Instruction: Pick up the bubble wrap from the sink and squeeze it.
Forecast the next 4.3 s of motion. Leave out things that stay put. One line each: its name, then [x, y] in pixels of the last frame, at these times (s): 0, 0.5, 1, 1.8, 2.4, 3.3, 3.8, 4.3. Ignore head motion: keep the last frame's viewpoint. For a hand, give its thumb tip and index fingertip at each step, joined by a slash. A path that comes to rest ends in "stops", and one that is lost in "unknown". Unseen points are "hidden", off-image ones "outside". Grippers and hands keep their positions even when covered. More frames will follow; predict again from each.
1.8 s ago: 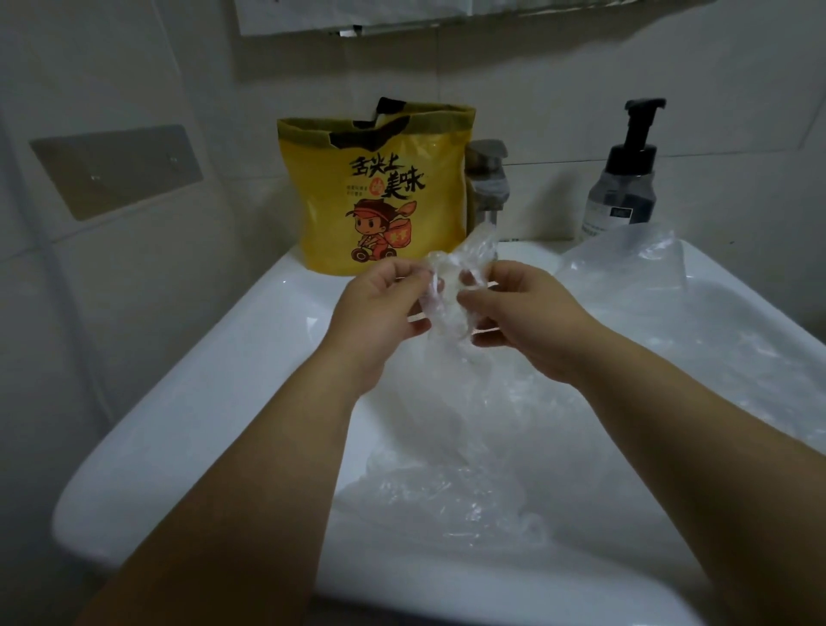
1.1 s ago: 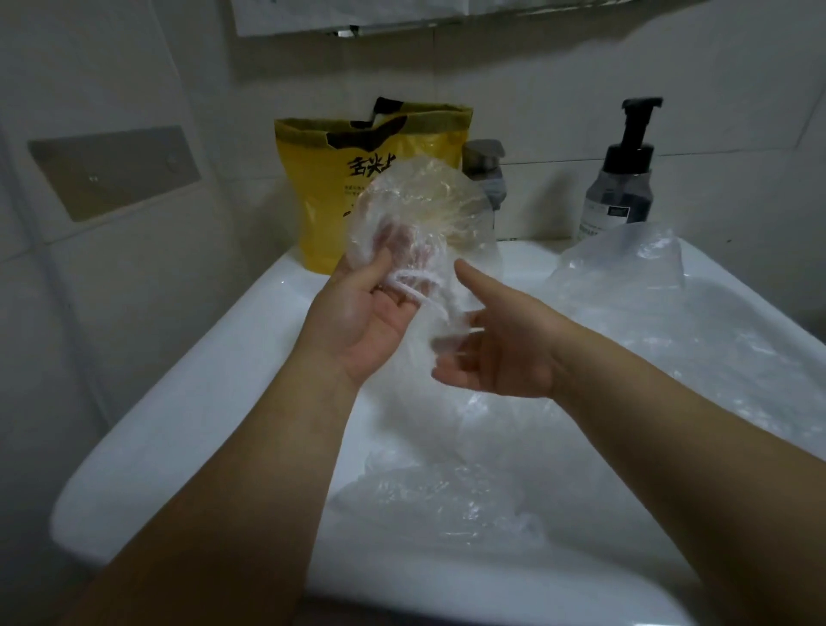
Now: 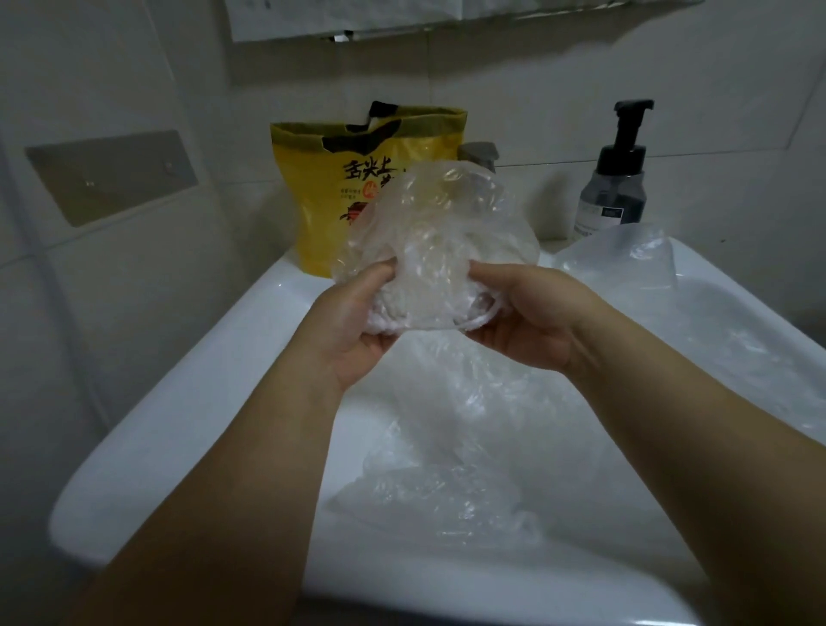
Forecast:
clear plastic wrap piece: [436, 245] [429, 254] [442, 261] [470, 337] [420, 319] [428, 302] [435, 305] [452, 278]
left hand: [403, 264]/[402, 252] [358, 281]/[373, 261] [353, 238]/[368, 231] [462, 281]/[457, 270] [354, 229]/[391, 237] [359, 259]/[343, 246] [374, 296]/[367, 255] [374, 259]/[383, 254]
right hand: [454, 268]/[447, 268] [500, 289]/[491, 245] [536, 207]/[490, 209] [468, 237]/[457, 279] [459, 249]/[396, 310] [486, 263]/[521, 241] [490, 303]/[495, 248] [519, 236]/[506, 241]

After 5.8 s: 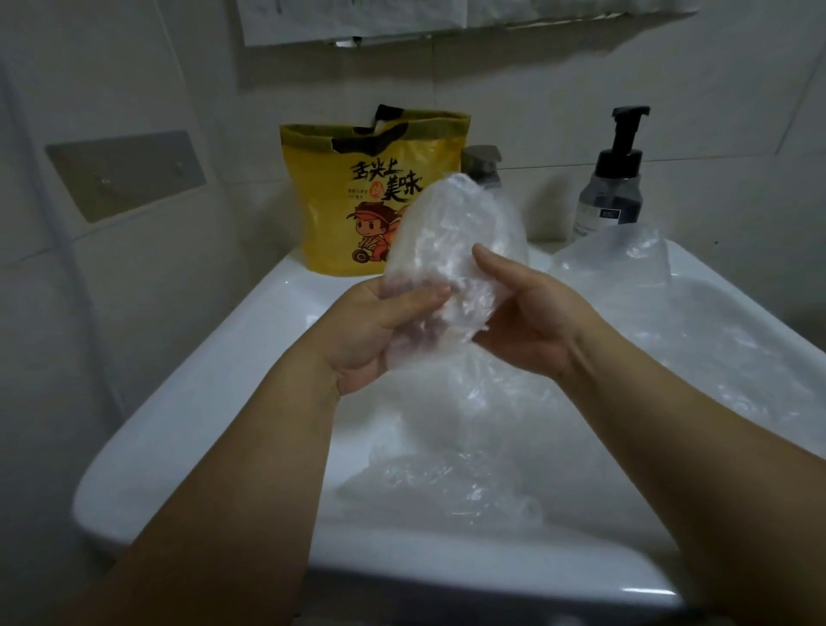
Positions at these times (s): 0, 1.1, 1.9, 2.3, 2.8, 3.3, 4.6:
clear plastic wrap piece: [449, 265] [469, 293] [406, 314] [440, 298] [453, 290] [436, 315] [446, 289]
left hand: [455, 293]/[462, 284] [478, 334]/[474, 321] [396, 306]/[402, 303] [426, 322]/[448, 303] [429, 335]/[459, 294] [448, 285]/[446, 279] [406, 298]/[425, 289]
right hand: [465, 247]/[434, 260] [475, 239]/[441, 256] [426, 361]/[388, 278] [421, 307]/[431, 297] [439, 286]/[432, 280] [426, 329]/[460, 258] [505, 263]/[457, 254]

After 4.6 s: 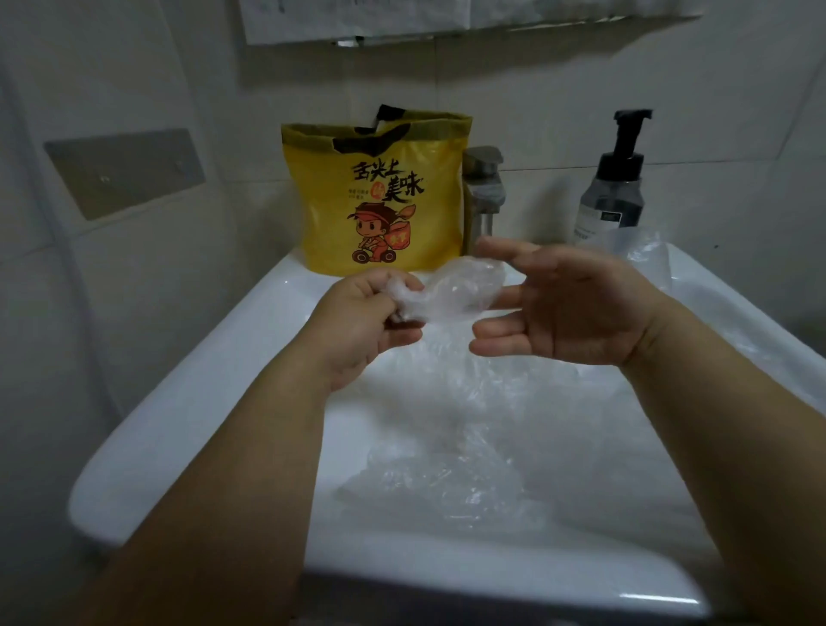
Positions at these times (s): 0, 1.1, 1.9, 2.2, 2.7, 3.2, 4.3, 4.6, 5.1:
clear plastic wrap piece: [447, 290] [448, 308] [442, 297] [430, 273] [406, 292] [409, 287] [444, 292] stops
left hand: [406, 299]/[426, 291] [442, 328]/[442, 301] [421, 291]/[425, 291] [413, 236]/[406, 242] [396, 245]/[416, 261] [398, 244]/[418, 272] [412, 289]/[421, 278] [405, 286]/[415, 278] [429, 289]/[426, 281]
right hand: [506, 265]/[458, 256] [463, 330]/[451, 289] [465, 285]/[461, 283] [458, 288]/[448, 298] [427, 301]/[421, 312] [441, 292]/[422, 272] [479, 286]/[465, 275] [484, 284]/[470, 273] [460, 299]/[465, 291]

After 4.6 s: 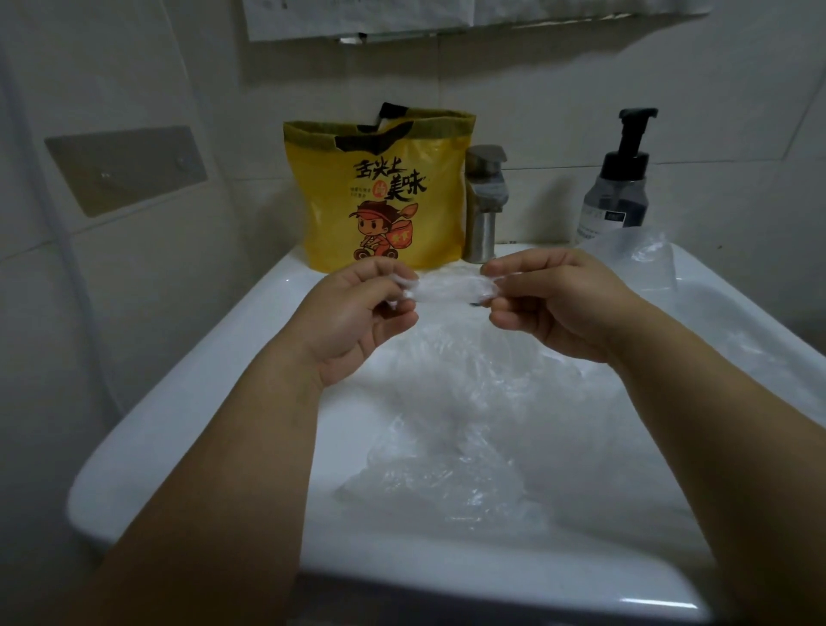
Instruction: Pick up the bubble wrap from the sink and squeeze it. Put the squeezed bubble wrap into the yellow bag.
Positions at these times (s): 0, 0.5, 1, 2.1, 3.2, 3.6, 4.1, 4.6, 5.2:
clear plastic wrap piece: [445, 287] [445, 291] [444, 292] [452, 295] [394, 284] [413, 258] [379, 151] [383, 124] [394, 122]
left hand: [406, 285]/[417, 277] [431, 289]/[428, 280] [434, 286]/[431, 285] [433, 286]/[435, 287] [386, 228]/[416, 249] [398, 221]/[393, 240] [332, 133]/[342, 136] [285, 76]/[282, 69] [398, 229]/[403, 234]
right hand: [486, 284]/[473, 272] [462, 299]/[468, 291] [463, 300]/[463, 285] [470, 294]/[466, 292] [420, 308]/[414, 323] [450, 271]/[442, 285] [419, 144]/[416, 160] [415, 85]/[411, 83] [453, 196]/[442, 203]

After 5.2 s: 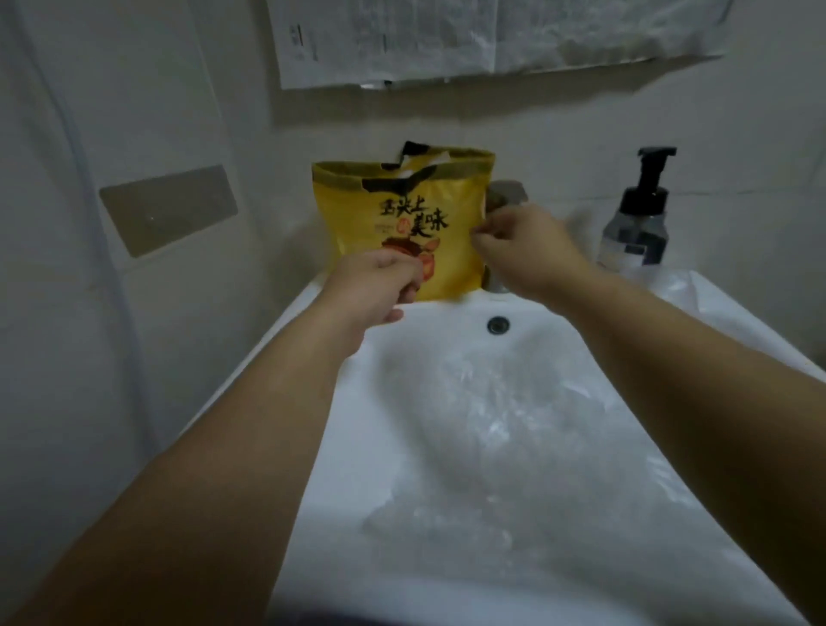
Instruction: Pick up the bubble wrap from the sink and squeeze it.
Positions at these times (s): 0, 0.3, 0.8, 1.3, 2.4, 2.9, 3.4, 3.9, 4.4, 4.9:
clear plastic wrap piece: [452, 527] [452, 527] [478, 543] [468, 388] [441, 381] [491, 371] [513, 383] [499, 380] [495, 361] [458, 352]
left hand: [425, 271]/[430, 276] [503, 433]/[473, 389] [439, 524]/[437, 521] [420, 328]/[421, 343] [388, 293]/[406, 304] [429, 306]/[420, 322] [494, 360]/[497, 345] [466, 310]/[454, 301] [447, 349]/[435, 345] [396, 277]/[407, 288]
right hand: [478, 240]/[467, 244] [521, 360]/[512, 341] [536, 482]/[524, 430] [489, 351]/[491, 296] [446, 346]/[447, 325] [539, 299]/[524, 293] [526, 301]/[511, 323] [483, 339]/[478, 350] [552, 275]/[538, 275] [513, 321]/[502, 326]

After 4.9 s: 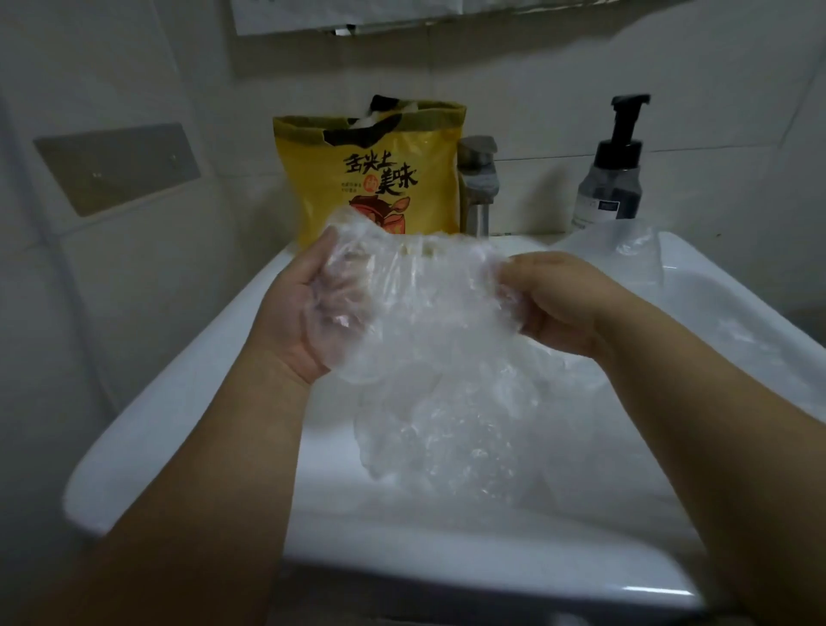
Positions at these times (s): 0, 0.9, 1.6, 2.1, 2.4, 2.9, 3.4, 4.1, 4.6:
clear plastic wrap piece: [413, 297] [480, 329] [428, 272] [437, 302] [435, 307] [438, 277] [442, 277] [403, 269] [385, 270]
left hand: [353, 226]/[367, 239] [472, 299]/[472, 318] [357, 231]/[385, 245] [356, 270]/[361, 243] [381, 287]/[374, 260] [365, 257]/[370, 256] [384, 294]/[388, 268] [335, 206]/[365, 218] [398, 248]/[413, 249]
right hand: [478, 272]/[467, 278] [476, 230]/[454, 249] [488, 232]/[478, 247] [509, 248]/[505, 238] [496, 291]/[501, 259] [524, 219]/[510, 235] [518, 243]/[514, 250] [447, 318]/[447, 319] [414, 335]/[421, 341]

